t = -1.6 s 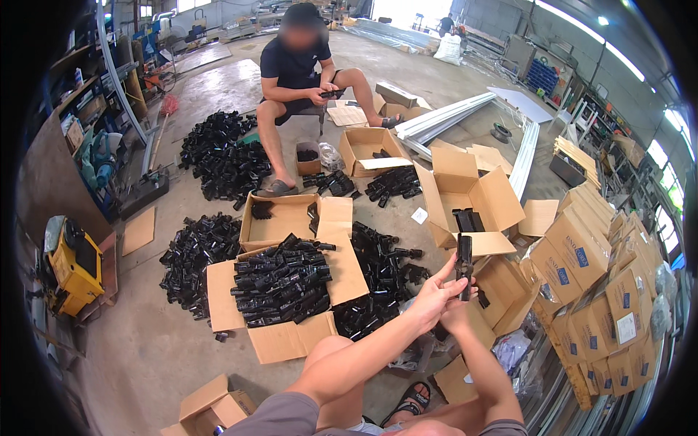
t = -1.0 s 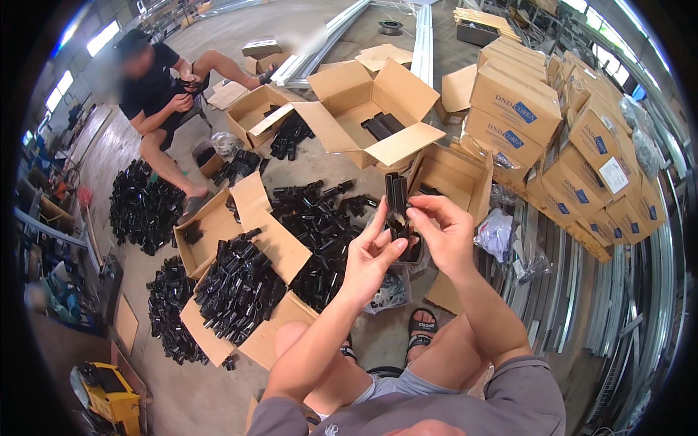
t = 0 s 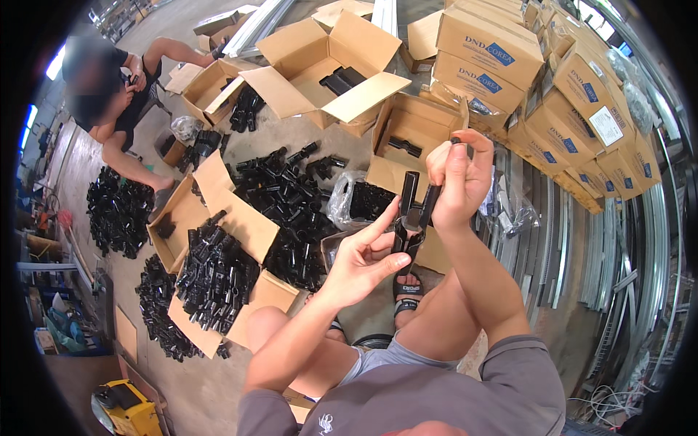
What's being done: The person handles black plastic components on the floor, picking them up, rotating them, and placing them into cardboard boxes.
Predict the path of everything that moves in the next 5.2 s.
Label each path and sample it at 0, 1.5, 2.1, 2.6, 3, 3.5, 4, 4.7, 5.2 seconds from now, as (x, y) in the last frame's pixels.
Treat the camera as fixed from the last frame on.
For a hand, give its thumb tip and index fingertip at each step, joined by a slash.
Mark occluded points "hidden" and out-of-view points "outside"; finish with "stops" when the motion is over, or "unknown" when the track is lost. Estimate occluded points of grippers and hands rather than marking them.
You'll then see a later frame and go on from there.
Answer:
black tubular clamp joint: (413, 217) (366, 194) (367, 192) (364, 193) (364, 192) (363, 196) (360, 195) (372, 204) (377, 202)
left hand: (408, 258)/(392, 199) (377, 225)/(348, 175) (379, 226)/(349, 177) (379, 227)/(348, 177) (377, 226)/(346, 177) (375, 227)/(344, 177) (370, 226)/(344, 181) (368, 234)/(358, 183) (384, 245)/(381, 222)
right hand: (455, 148)/(456, 135) (388, 176)/(388, 165) (383, 180)/(382, 171) (382, 176)/(385, 173) (377, 180)/(384, 172) (376, 179)/(384, 171) (372, 182)/(379, 173) (399, 171)/(398, 171) (380, 172)/(377, 181)

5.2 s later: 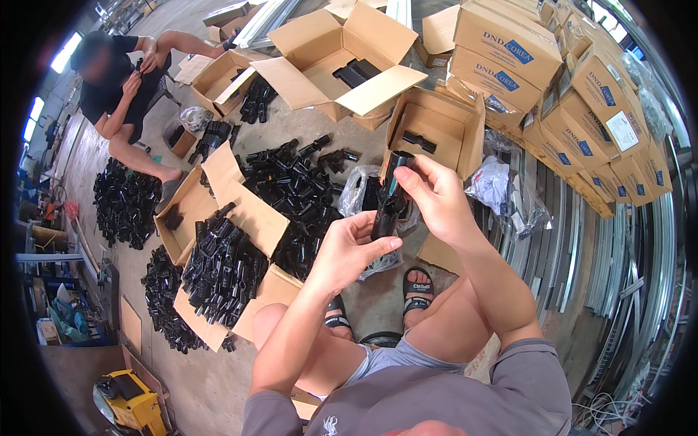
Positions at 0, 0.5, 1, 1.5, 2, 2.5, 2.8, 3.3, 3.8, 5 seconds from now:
black tubular clamp joint: (393, 199) (391, 201) (340, 176) (357, 171) (338, 165) (365, 203) (364, 207) (367, 208) (364, 205) (378, 192)
left hand: (398, 245)/(395, 220) (400, 241)/(398, 228) (337, 205)/(327, 195) (354, 202)/(340, 196) (336, 194)/(324, 188) (360, 223)/(349, 206) (359, 226)/(349, 209) (364, 225)/(354, 209) (360, 223)/(353, 205) (372, 218)/(356, 188)
right hand: (397, 169)/(393, 178) (395, 172)/(390, 177) (392, 210)/(394, 208) (400, 195)/(402, 191) (380, 168)/(379, 158) (370, 204)/(361, 196) (370, 208)/(363, 203) (374, 210)/(367, 205) (372, 210)/(366, 203) (396, 168)/(396, 145)

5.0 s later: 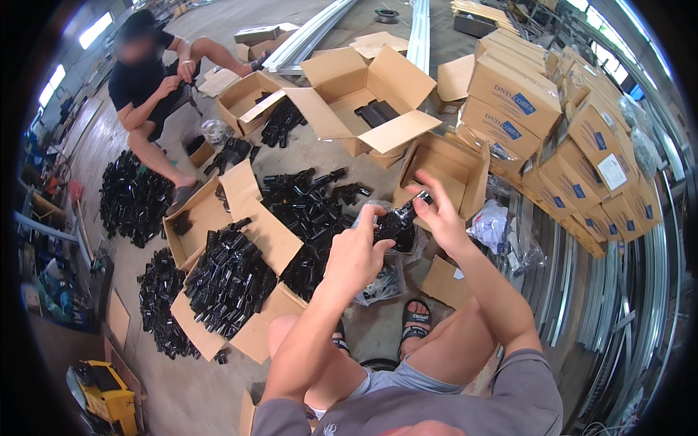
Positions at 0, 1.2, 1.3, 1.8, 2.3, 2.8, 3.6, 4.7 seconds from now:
black tubular clamp joint: (397, 220) (413, 213) (413, 214) (406, 217) (358, 183) (351, 176) (383, 194) (390, 203)
left hand: (390, 243)/(379, 215) (400, 235)/(395, 224) (401, 234)/(396, 223) (400, 235)/(400, 229) (359, 201)/(364, 199) (351, 198)/(350, 194) (397, 227)/(381, 211) (400, 237)/(381, 220)
right hand: (415, 201)/(415, 182) (427, 205)/(425, 176) (427, 204)/(426, 180) (440, 186)/(417, 188) (371, 278)/(371, 273) (368, 291)/(367, 288) (415, 211)/(413, 202) (409, 224)/(409, 215)

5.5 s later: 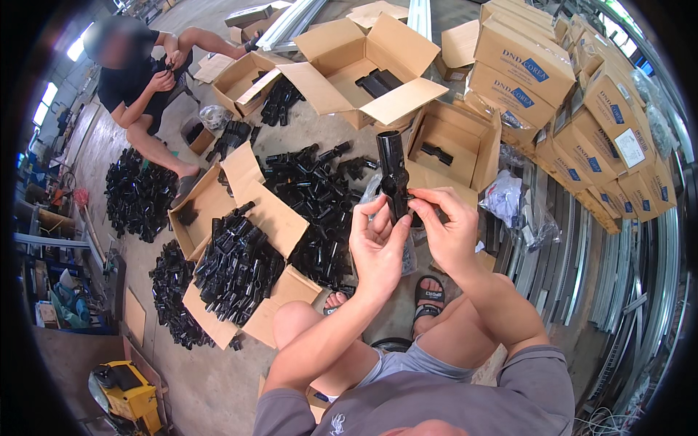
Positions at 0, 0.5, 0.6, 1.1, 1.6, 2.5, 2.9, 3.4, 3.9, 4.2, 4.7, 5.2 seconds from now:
black tubular clamp joint: (395, 180) (398, 181) (398, 181) (400, 183) (405, 177) (396, 196) (349, 189) (253, 180) (211, 237) (217, 237) hidden hidden
left hand: (408, 218)/(387, 200) (408, 220)/(388, 200) (409, 219)/(388, 200) (409, 223)/(390, 201) (410, 222)/(393, 203) (408, 217)/(398, 210) (354, 198)/(349, 199) (251, 200)/(246, 191) (208, 245)/(208, 237) (214, 245)/(214, 241) (287, 222)/(288, 222) (393, 316)/(397, 286)
right hand: (416, 202)/(417, 192) (417, 204)/(419, 194) (417, 205)/(418, 194) (416, 204)/(420, 198) (411, 207)/(419, 198) (429, 188)/(436, 199) (416, 201)/(420, 203) (411, 224)/(409, 219) (404, 228)/(403, 220) (394, 236)/(393, 226) (385, 214)/(395, 221) (428, 166)/(434, 170)

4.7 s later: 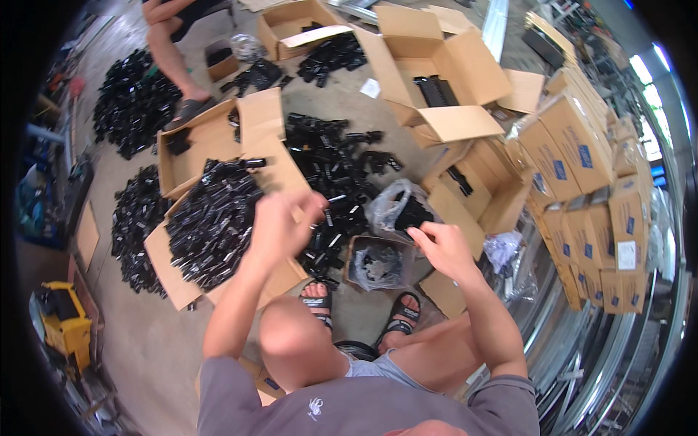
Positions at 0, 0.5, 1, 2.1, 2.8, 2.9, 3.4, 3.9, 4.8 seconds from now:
black T-shaped clamp joint: (381, 162) (381, 162) (381, 161) (428, 264) (449, 245) (449, 246) (444, 239) (454, 254) (450, 255)
left hand: (315, 205)/(314, 205) (403, 341)/(416, 313) (400, 311)/(405, 283) (417, 255)/(430, 238) (451, 254)/(454, 245) (447, 265)/(447, 261) (451, 254)/(451, 239) (458, 279)/(455, 265) (453, 280)/(449, 264)
right hand: (415, 231)/(419, 240) (455, 192)/(457, 198) (379, 173)/(381, 164) (423, 312)/(434, 297) (478, 233)/(478, 222) (477, 233)/(474, 227) (483, 235)/(470, 236) (489, 235)/(473, 238) (482, 236)/(461, 243)

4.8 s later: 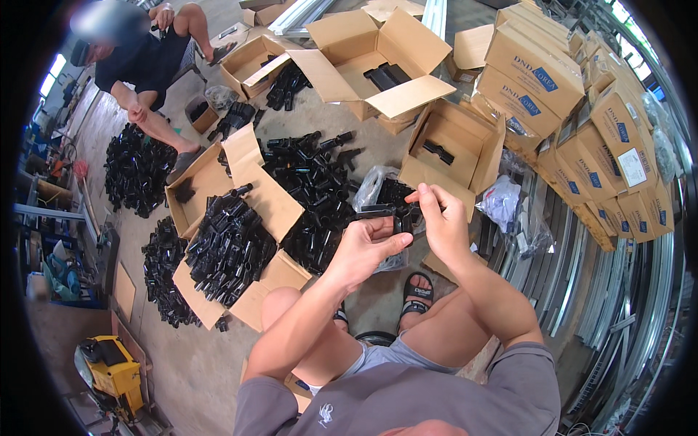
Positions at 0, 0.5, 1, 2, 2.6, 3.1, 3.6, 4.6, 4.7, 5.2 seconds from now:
black T-shaped clamp joint: (397, 214) (394, 212) (393, 214) (339, 184) (355, 177) (364, 176) (378, 200) (360, 153) (331, 158) (333, 146)
left hand: (409, 237)/(409, 225) (409, 239)/(407, 225) (408, 239)/(407, 226) (344, 198)/(337, 186) (357, 196)/(348, 178) (360, 197)/(343, 172) (375, 219)/(366, 192) (347, 168)/(342, 160) (336, 168)/(334, 156) (329, 163)/(322, 154)
right hand: (422, 187)/(412, 202) (422, 186)/(412, 202) (420, 187)/(410, 204) (401, 203)/(404, 199) (400, 198)/(401, 194) (399, 185)/(397, 175) (387, 205)/(383, 198) (401, 243)/(401, 240) (391, 253)/(391, 249) (371, 258)/(372, 254)

